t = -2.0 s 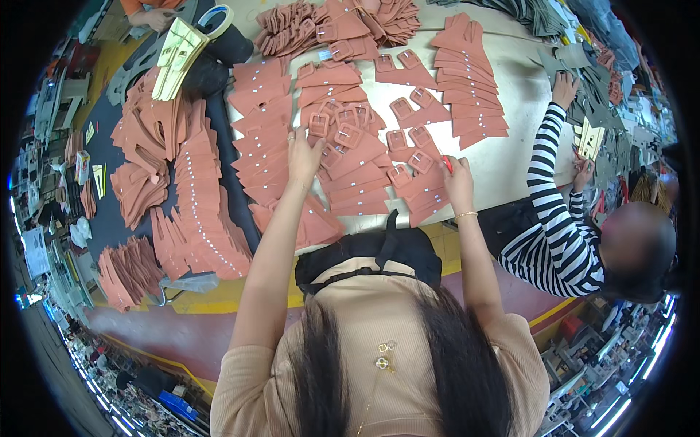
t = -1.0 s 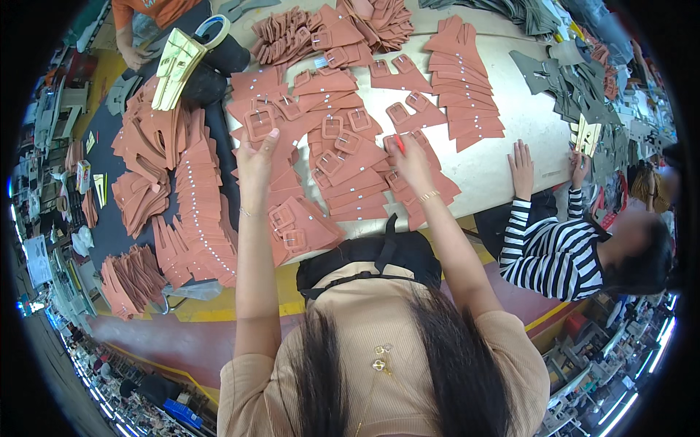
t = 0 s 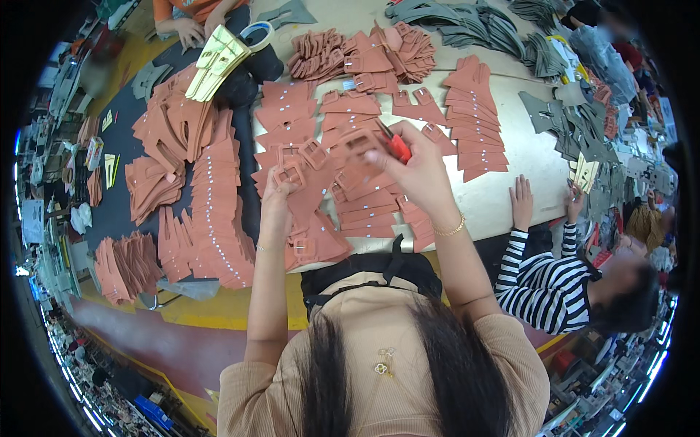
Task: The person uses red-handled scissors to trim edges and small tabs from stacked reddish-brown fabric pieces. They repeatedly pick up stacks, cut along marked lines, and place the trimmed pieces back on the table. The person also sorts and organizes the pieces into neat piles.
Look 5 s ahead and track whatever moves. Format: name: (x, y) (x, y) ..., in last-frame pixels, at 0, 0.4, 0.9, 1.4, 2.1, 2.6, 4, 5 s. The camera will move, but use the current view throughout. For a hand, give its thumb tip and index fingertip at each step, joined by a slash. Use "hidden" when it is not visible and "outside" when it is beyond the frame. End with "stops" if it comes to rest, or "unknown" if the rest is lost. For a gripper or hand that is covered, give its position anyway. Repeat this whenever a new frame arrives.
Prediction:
red-handled scissors: (395, 142) (388, 170) (363, 174) (329, 185) (378, 182) (373, 186) (411, 186) (396, 187)
stack of reddish-brown buckled fabric pieces: (303, 181) (345, 204) (348, 191) (345, 177) (349, 207) (346, 198) (345, 194) (346, 204)
left hand: (292, 186)/(289, 162) (319, 204)/(324, 175) (331, 205)/(316, 169) (353, 211)/(322, 172) (320, 199)/(326, 188) (314, 195)/(320, 182) (309, 188)/(325, 177) (305, 194)/(322, 181)
right hand: (371, 158)/(387, 150) (372, 171)/(370, 180) (357, 181)/(377, 168) (335, 193)/(351, 180) (365, 187)/(367, 162) (366, 199)/(375, 172) (400, 192)/(409, 174) (390, 197)/(399, 174)

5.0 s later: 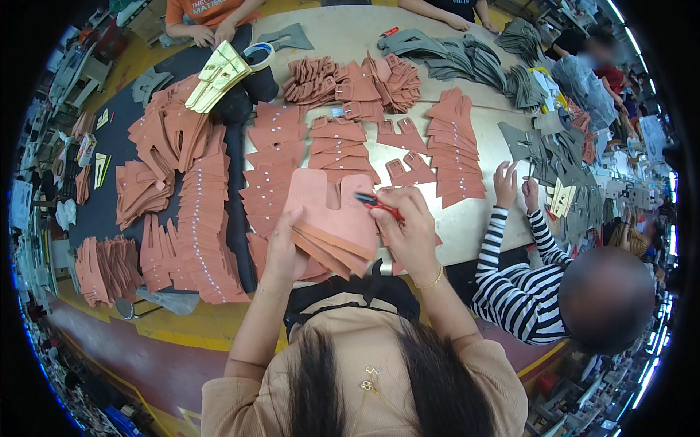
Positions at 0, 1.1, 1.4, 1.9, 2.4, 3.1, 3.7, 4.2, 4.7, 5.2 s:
red-handled scissors: (378, 205) (379, 211) (415, 218) (403, 210) (354, 222) (375, 216) (361, 219) (395, 206) (391, 224) (377, 228)
stack of reddish-brown buckled fabric pieces: (331, 221) (328, 230) (325, 232) (340, 228) (342, 229) (347, 222) (345, 221) (342, 223) (333, 225) (335, 230)
reddish-brown fabric piece with two buckles: hidden (392, 199) (407, 214) (409, 205) stops
left hand: (294, 209)/(310, 198) (316, 220)/(297, 202) (308, 217)/(299, 204) (310, 216)/(313, 204) (318, 219)/(323, 205) (322, 216)/(324, 199) (325, 217)/(323, 199) (310, 208)/(325, 193) (296, 208)/(314, 195) (300, 211)/(319, 197)
right hand: (373, 215)/(381, 194) (373, 211)/(374, 201) (404, 215)/(401, 218) (404, 213)/(404, 204) (353, 229)/(358, 210) (365, 222)/(370, 205) (359, 226)/(362, 210) (389, 212)/(395, 197) (381, 232)/(391, 210) (376, 236)/(381, 217)

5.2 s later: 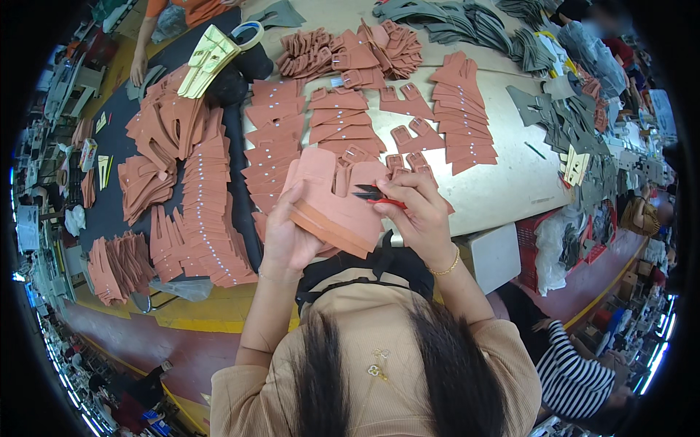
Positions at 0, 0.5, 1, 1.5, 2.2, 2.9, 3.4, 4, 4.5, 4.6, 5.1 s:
red-handled scissors: (380, 197) (411, 187) (398, 197) (395, 197) (398, 201) (395, 205) (418, 200) (390, 194) (370, 184) (387, 181) (413, 175)
stack of reddish-brown buckled fabric pieces: (336, 202) (336, 204) (334, 206) (334, 205) (334, 206) (338, 212) (332, 203) (320, 202) (327, 198) (324, 194) (332, 193)
left hand: (297, 184)/(317, 168) (290, 182)/(315, 167) (288, 185)/(311, 167) (289, 185)/(311, 165) (288, 186)/(314, 168) (293, 186)/(316, 168) (285, 185)/(309, 166) (267, 181)/(288, 167) (282, 181)/(301, 169) (278, 183)/(299, 169) (286, 181)/(303, 157)
right hand: (380, 206)/(383, 185) (397, 195)/(405, 174) (397, 207)/(401, 184) (395, 207)/(396, 186) (401, 210)/(403, 190) (398, 212)/(398, 192) (393, 214)/(411, 179) (391, 196)/(399, 185) (366, 192)/(381, 177) (384, 187)/(395, 175) (382, 187)/(396, 173)

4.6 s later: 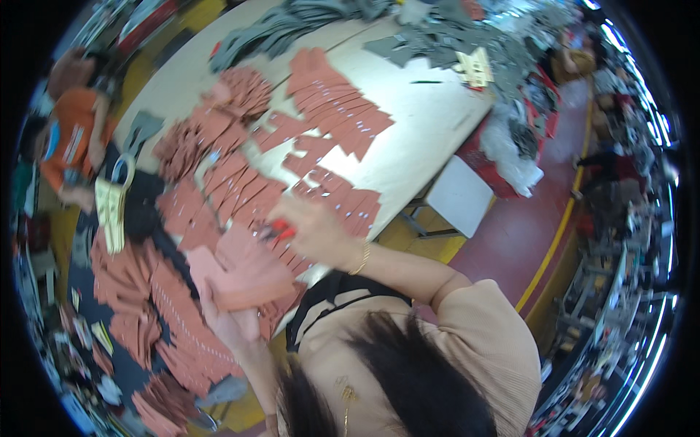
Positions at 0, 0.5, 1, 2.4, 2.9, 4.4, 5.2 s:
red-handled scissors: (277, 231) (289, 213) (302, 197) (282, 240) (285, 220) (276, 246) (281, 247)
stack of reddish-brown buckled fabric pieces: (243, 271) (242, 270) (232, 273) (249, 277) (241, 269) (248, 287) (246, 283)
left hand: (203, 287)/(211, 265) (202, 286)/(206, 255) (195, 290)/(198, 264) (209, 287)/(215, 261) (201, 286)/(207, 259) (201, 300)/(207, 268) (213, 299)/(215, 269)
right hand: (279, 236)/(278, 221) (271, 242)/(278, 220) (277, 218)/(289, 206) (283, 251)/(271, 234) (276, 220)/(277, 209) (281, 266)/(270, 233) (270, 258)/(272, 242)

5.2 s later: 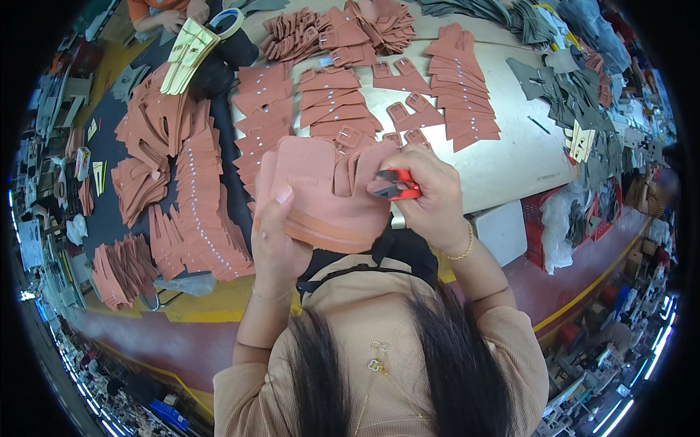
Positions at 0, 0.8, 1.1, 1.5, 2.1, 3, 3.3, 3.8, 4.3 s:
red-handled scissors: (397, 185) (467, 150) (403, 172) (425, 154) (388, 183) (390, 184) (394, 163) (413, 161) (454, 130)
stack of reddish-brown buckled fabric pieces: (328, 198) (313, 194) (320, 194) (307, 187) (309, 189) (310, 191) (328, 197) (320, 194) (311, 186)
left hand: (283, 194)/(296, 163) (257, 183)/(276, 152) (261, 186)/(279, 156) (245, 183)/(266, 152) (246, 184)/(270, 154) (247, 187)/(269, 155) (262, 189)/(283, 158) (261, 189)/(286, 161) (253, 188)/(270, 162)
right hand: (376, 188)/(392, 174) (413, 159)/(434, 150) (377, 178)/(400, 159) (399, 174)/(417, 135) (383, 195)/(388, 158) (384, 197)/(391, 160) (392, 174)/(389, 147) (370, 179)/(391, 162) (433, 127)/(439, 124)

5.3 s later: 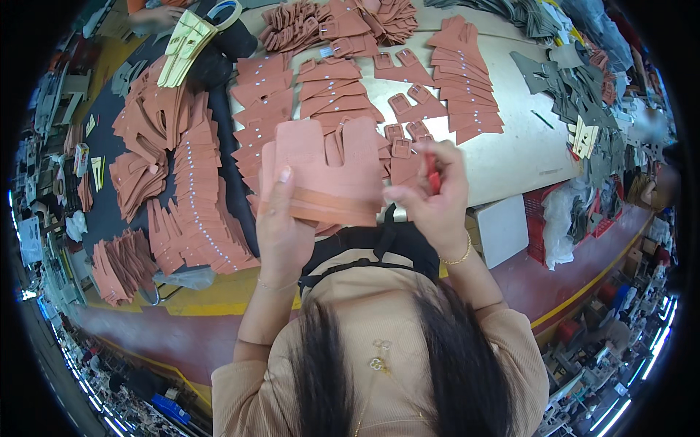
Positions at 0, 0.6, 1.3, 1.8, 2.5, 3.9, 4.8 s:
red-handled scissors: (432, 173) (376, 171) (419, 136) (444, 145) (373, 175) (347, 181) (367, 180)
stack of reddish-brown buckled fabric pieces: (324, 177) (332, 191) (294, 191) (301, 192) (333, 190) (340, 186) (332, 181)
reddish-brown fabric piece with two buckles: hidden (355, 188) (387, 133) (406, 147) (410, 143) stops
left hand: (277, 172)/(292, 148) (310, 173)/(329, 167) (269, 177)/(276, 167) (277, 176)/(288, 167) (314, 187)/(319, 162) (328, 197)/(322, 159) (315, 184)/(318, 162)
right hand: (382, 189)/(410, 145) (365, 177)/(371, 165) (407, 127)/(407, 130) (435, 140)/(432, 140) (367, 186)/(371, 160) (350, 196)/(351, 165) (348, 200)/(359, 163)

